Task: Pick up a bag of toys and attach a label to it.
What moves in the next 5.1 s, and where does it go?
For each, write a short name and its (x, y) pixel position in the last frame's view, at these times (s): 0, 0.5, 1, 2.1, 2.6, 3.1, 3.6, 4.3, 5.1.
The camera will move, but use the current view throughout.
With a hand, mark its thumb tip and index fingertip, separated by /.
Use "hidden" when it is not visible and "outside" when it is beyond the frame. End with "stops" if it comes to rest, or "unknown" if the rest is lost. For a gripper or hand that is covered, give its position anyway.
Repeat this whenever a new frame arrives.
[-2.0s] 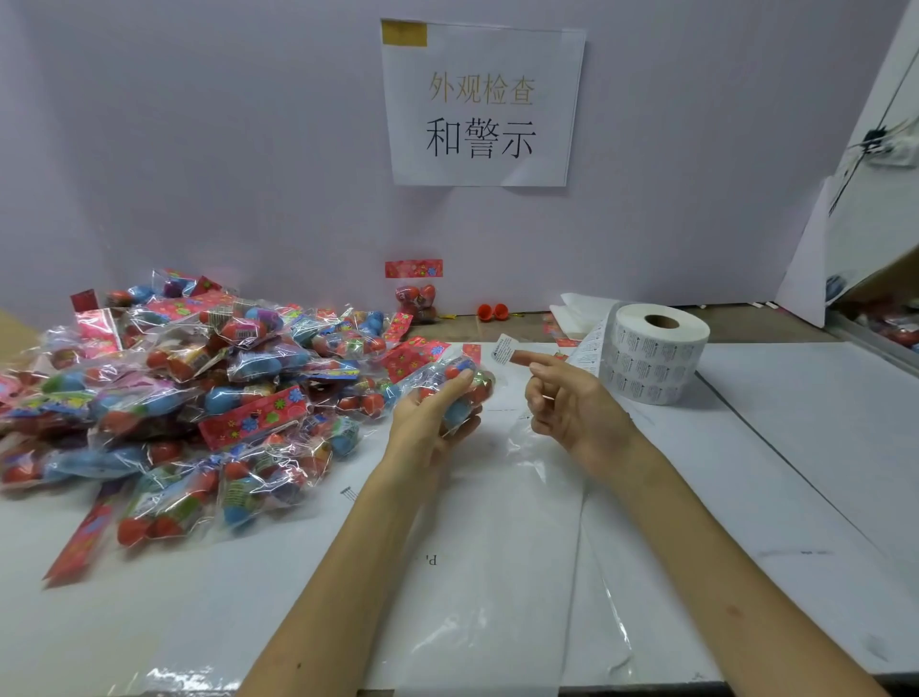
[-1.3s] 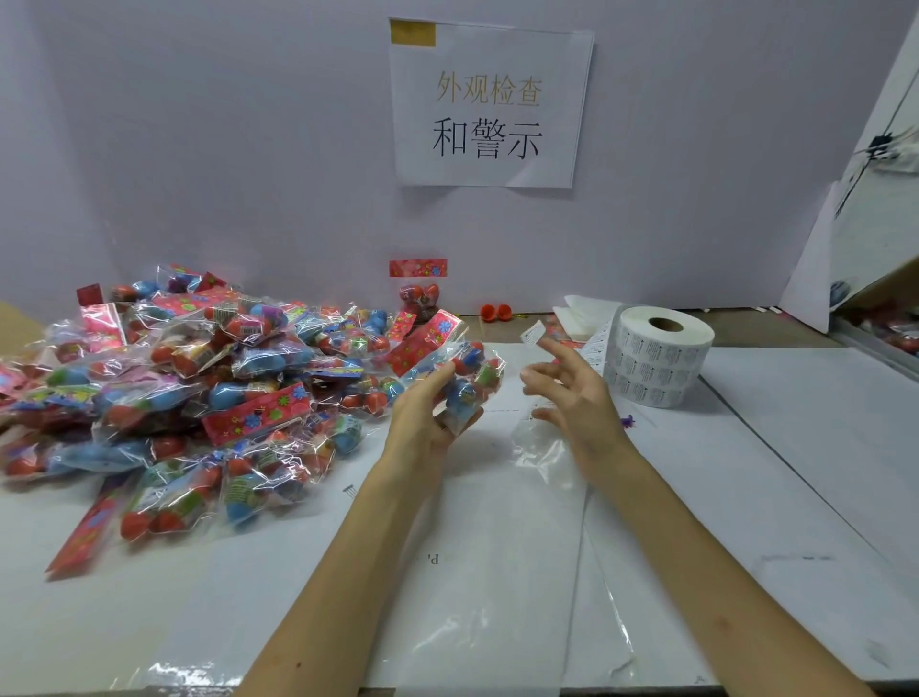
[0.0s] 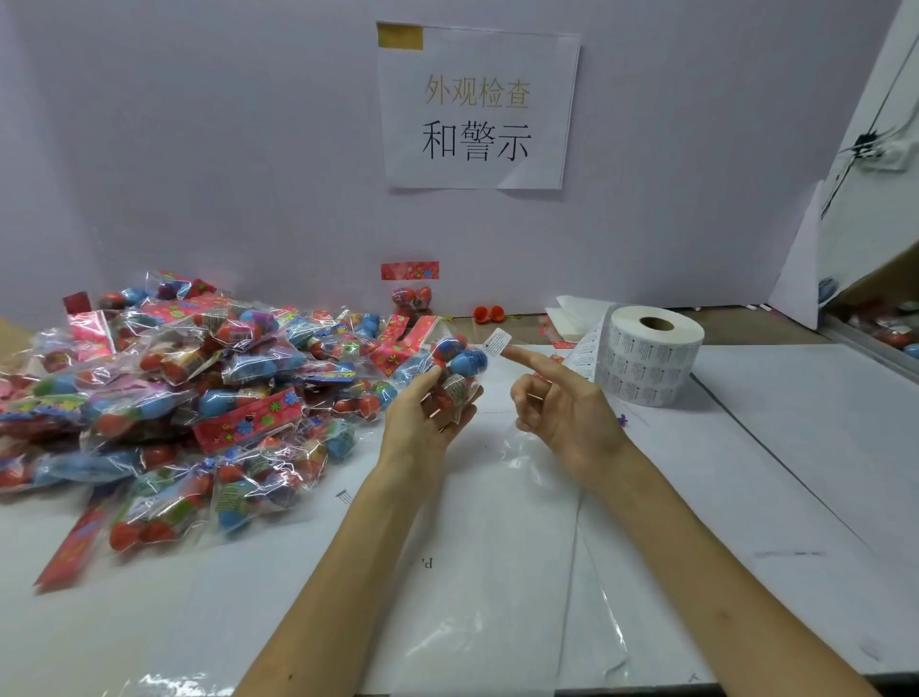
clear bag of red and blue egg toys with red header: (449, 371) (441, 374) (432, 379) (433, 386) (424, 379) (422, 381) (423, 383) (460, 386) (461, 381)
small white printed label: (497, 342) (502, 343) (485, 355) (477, 353) (456, 367) (451, 375) (454, 379) (497, 395) (495, 390)
left hand: (441, 370)/(454, 368) (449, 365)/(446, 367) (439, 380)/(431, 379) (428, 358)/(432, 367) (418, 350)/(436, 355) (428, 356)/(426, 362) (450, 378)/(426, 376) (492, 391)/(472, 369) (503, 396)/(484, 374)
right hand: (521, 362)/(495, 351) (528, 365)/(499, 352) (515, 372)/(483, 365) (509, 382)/(475, 363) (489, 401)/(461, 370) (481, 410)/(458, 372) (483, 407)/(485, 357) (503, 375)/(499, 387) (501, 383)/(501, 384)

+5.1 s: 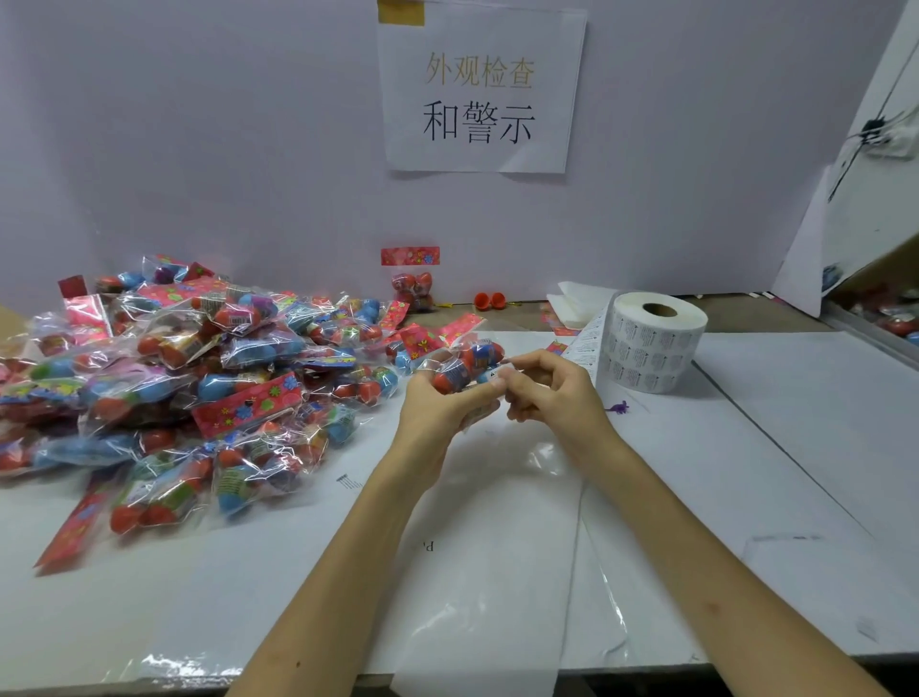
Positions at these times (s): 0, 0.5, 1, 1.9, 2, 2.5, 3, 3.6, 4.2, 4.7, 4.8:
clear bag of red and blue egg toys with red header: (462, 366) (473, 370) (473, 375) (479, 381) (482, 383) (485, 371) (496, 362) (676, 268) hidden hidden hidden
small white printed label: (497, 375) (495, 384) (495, 379) (493, 382) (495, 383) (504, 387) (488, 396) hidden hidden hidden hidden
left hand: (505, 381)/(485, 359) (507, 393)/(468, 356) (483, 383)/(475, 364) (492, 372)/(496, 371) (501, 382)/(500, 376) (500, 383)/(496, 376) (480, 373)/(456, 358) (470, 387)/(474, 368) (485, 402)/(496, 398) (519, 436)/(530, 433) (516, 436)/(529, 431)
right hand: (502, 369)/(502, 369) (493, 373)/(506, 381) (502, 361)/(508, 383) (498, 375)/(501, 376) (492, 373)/(496, 381) (505, 371)/(501, 370) (529, 366)/(534, 360) (705, 271)/(707, 264) (690, 284)/(676, 275) (434, 337)/(447, 325) (417, 338)/(440, 351)

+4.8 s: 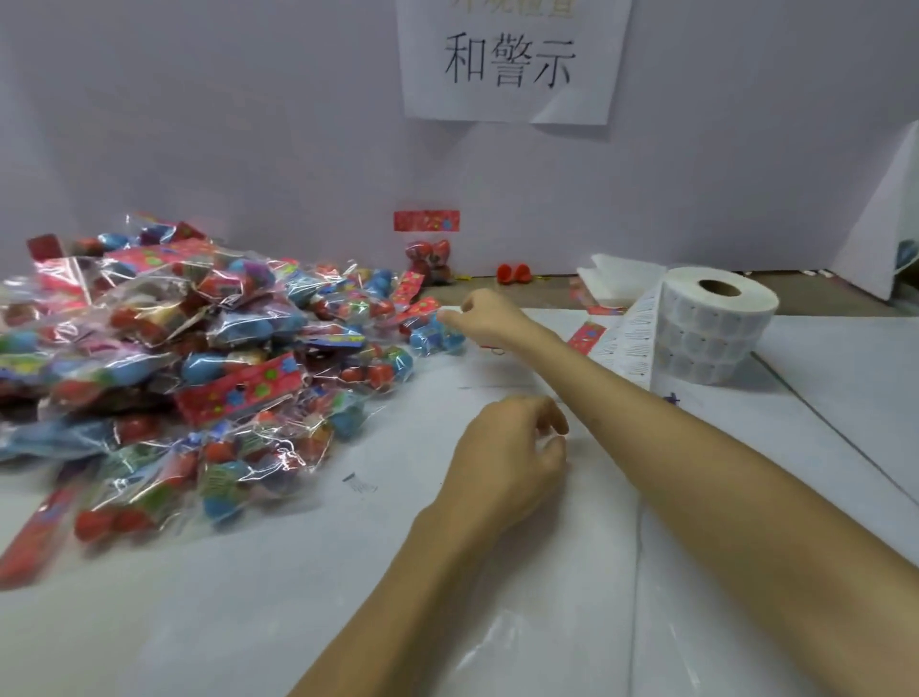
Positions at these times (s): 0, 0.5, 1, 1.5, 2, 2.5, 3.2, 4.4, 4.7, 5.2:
clear bag of blue, green and red egg toys with red header: (432, 332) (473, 316) (554, 331) (524, 372) (543, 389) (520, 401) (534, 399) (555, 350) (523, 357) (533, 377)
left hand: (551, 434)/(565, 428) (541, 424)/(555, 421) (483, 341)/(504, 357) (511, 383)/(496, 351) (535, 353)/(529, 363) (505, 360)/(503, 365) (535, 395)/(535, 388) (452, 340)/(464, 339) (545, 363)/(527, 342) (518, 360)/(528, 364)
right hand: (433, 315)/(460, 329) (487, 312)/(501, 302) (556, 352)/(561, 327) (532, 350)/(522, 345) (541, 350)/(539, 358) (535, 361)/(527, 359) (547, 356)/(546, 361) (568, 334)/(571, 339) (550, 345)/(537, 341) (551, 345)/(544, 355)

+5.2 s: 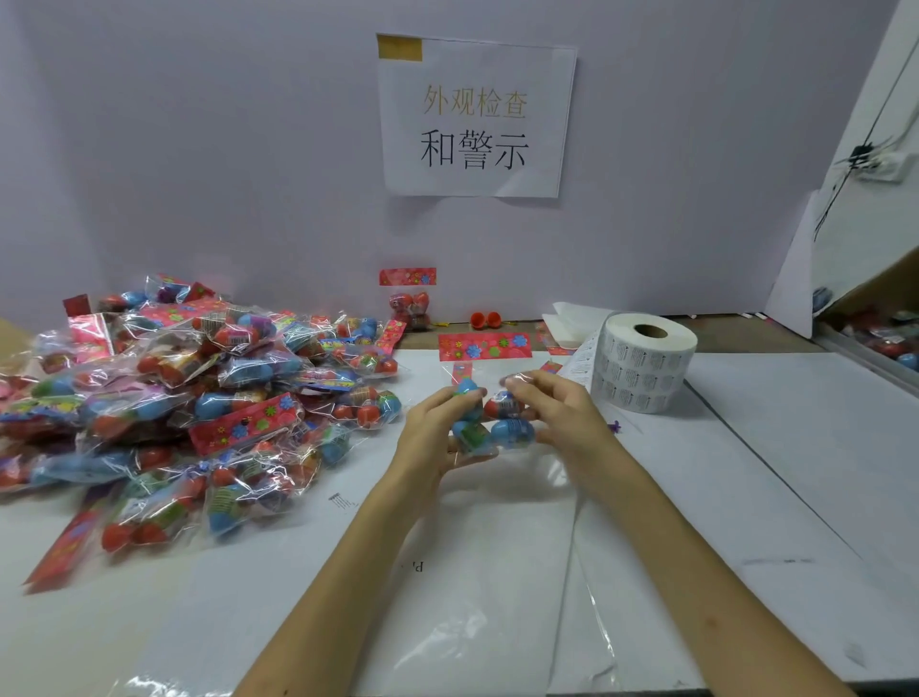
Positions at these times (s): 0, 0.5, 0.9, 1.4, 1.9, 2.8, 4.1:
clear bag of blue, green and red egg toys with red header: (488, 407) (483, 425) (463, 421) (477, 377) (464, 382) (450, 399) (433, 399)
left hand: (478, 393)/(487, 396) (463, 383)/(477, 393) (442, 388)/(459, 404) (466, 384)/(476, 381) (450, 386)/(443, 384) (458, 393)/(458, 390) (489, 440)/(481, 371)
right hand: (504, 381)/(500, 389) (497, 390)/(487, 402) (481, 407)/(476, 395) (504, 386)/(495, 367) (554, 380)/(546, 358) (545, 399)/(553, 401) (535, 381)/(532, 362)

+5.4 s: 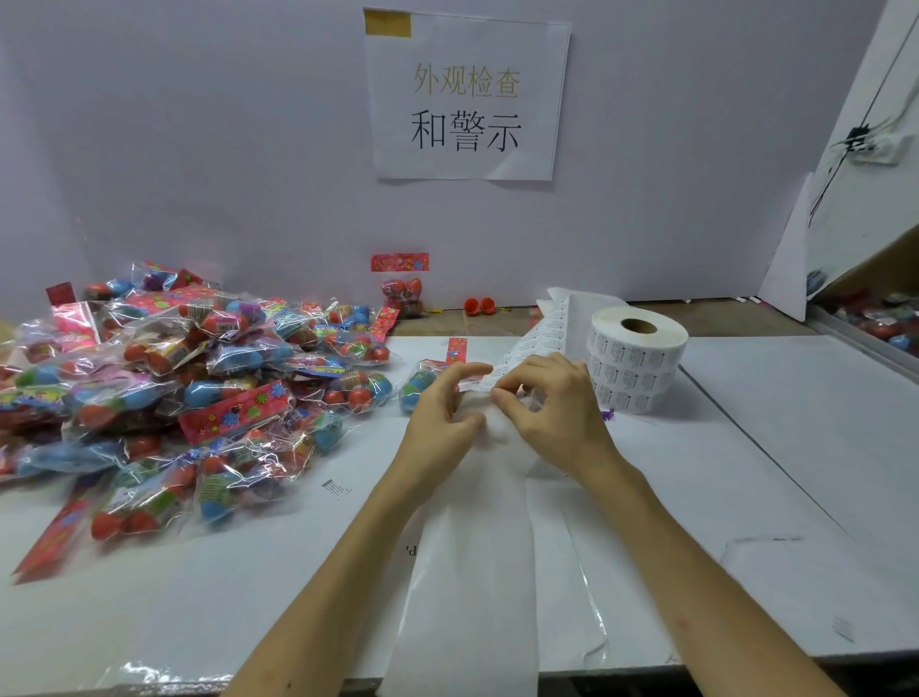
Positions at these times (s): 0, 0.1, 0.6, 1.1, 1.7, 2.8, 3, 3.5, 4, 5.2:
clear bag of blue, green and red egg toys with red header: (424, 385) (424, 385) (424, 385) (424, 385) (424, 385) (444, 394) (442, 394) (437, 383) (422, 378) (408, 382)
small white printed label: (484, 388) (484, 388) (515, 362) (486, 367) (494, 382) (490, 354) (490, 352) (476, 366) (481, 355) (450, 379)
left hand: (471, 426)/(491, 369) (479, 430)/(486, 366) (505, 422)/(507, 378) (491, 378)/(490, 361) (480, 399)/(498, 375) (460, 423)/(407, 367) (463, 414)/(426, 371) (448, 376)/(423, 368) (428, 361)/(429, 368) (412, 360)/(411, 367)
right hand: (497, 390)/(497, 396) (502, 386)/(502, 394) (530, 356)/(527, 365) (478, 400)/(489, 358) (500, 381)/(507, 381) (504, 377)/(495, 354) (506, 378)/(496, 354) (502, 381)/(485, 367) (510, 367)/(487, 359) (487, 390)/(459, 379)

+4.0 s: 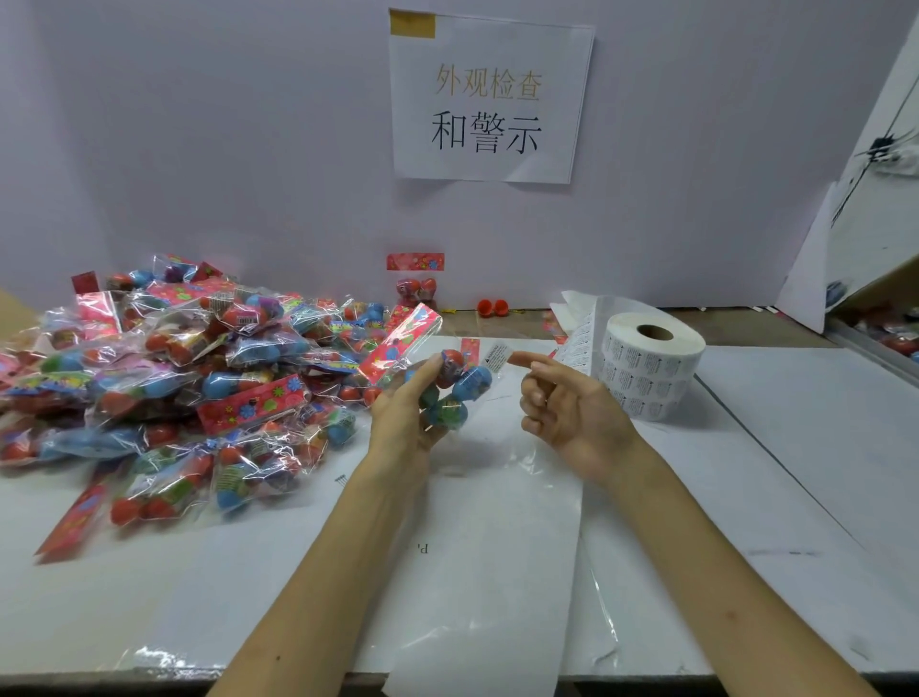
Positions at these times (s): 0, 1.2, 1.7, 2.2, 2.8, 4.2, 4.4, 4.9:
clear bag of blue, green and red egg toys with red header: (438, 377) (423, 380) (439, 380) (465, 376) (464, 370) (456, 364) (462, 367) (466, 369)
small white printed label: (497, 356) (465, 379) (482, 388) (505, 395) (502, 385) (491, 392) (492, 395) (500, 397)
left hand: (443, 360)/(443, 367) (427, 359)/(426, 366) (449, 358)/(443, 364) (476, 362)/(466, 372) (490, 382)/(466, 371) (481, 379)/(463, 364) (486, 384)/(464, 364) (490, 398)/(468, 369)
right hand: (526, 369)/(503, 360) (502, 391)/(474, 379) (487, 389)/(486, 369) (512, 372)/(499, 383) (509, 373)/(497, 379) (495, 382)/(488, 379) (492, 388)/(489, 385) (505, 381)/(495, 389)

